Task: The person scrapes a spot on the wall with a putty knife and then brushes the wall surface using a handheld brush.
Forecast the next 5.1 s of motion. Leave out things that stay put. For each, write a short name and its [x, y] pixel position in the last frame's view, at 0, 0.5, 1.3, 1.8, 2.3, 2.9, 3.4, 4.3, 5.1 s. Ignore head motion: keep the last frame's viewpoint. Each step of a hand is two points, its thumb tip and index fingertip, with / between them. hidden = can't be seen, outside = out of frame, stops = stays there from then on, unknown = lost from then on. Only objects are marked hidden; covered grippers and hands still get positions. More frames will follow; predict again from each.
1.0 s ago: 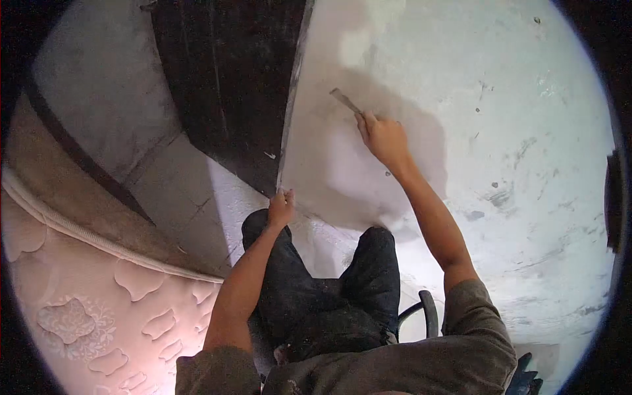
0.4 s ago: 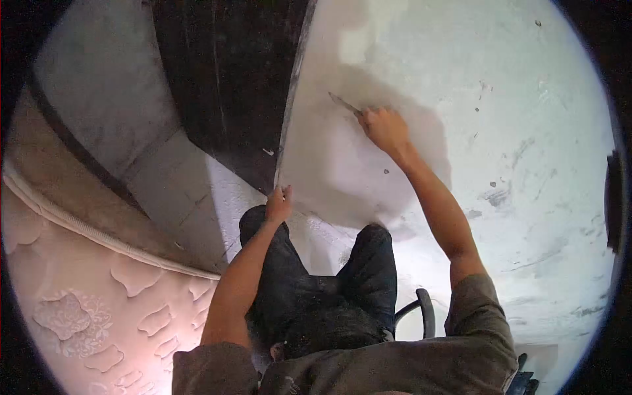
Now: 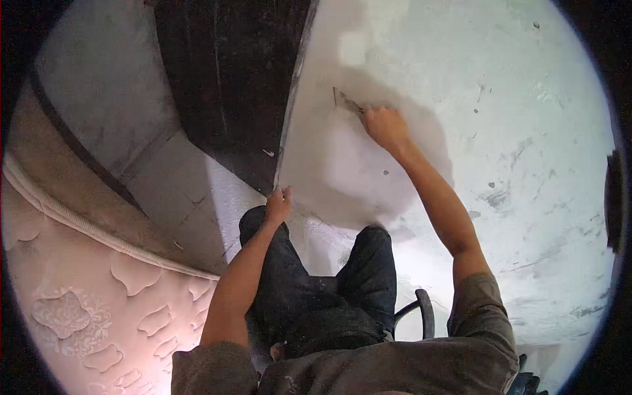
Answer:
putty knife with wooden handle: [358, 109] [354, 111] [332, 214] [329, 209] [330, 148] [329, 88] [331, 85] [325, 85] [322, 92]
left hand: [291, 188]/[285, 190] [292, 190]/[285, 192] [329, 195]/[331, 200] [328, 195]/[327, 198] [339, 134]/[336, 130] [337, 94]/[343, 90] [336, 98]/[353, 95] [331, 96]/[349, 91] [335, 96]/[341, 91]
right hand: [360, 111]/[369, 111] [360, 115]/[368, 113] [335, 220]/[332, 233] [330, 235]/[335, 242] [330, 236]/[330, 242] [324, 241]/[326, 243] stops

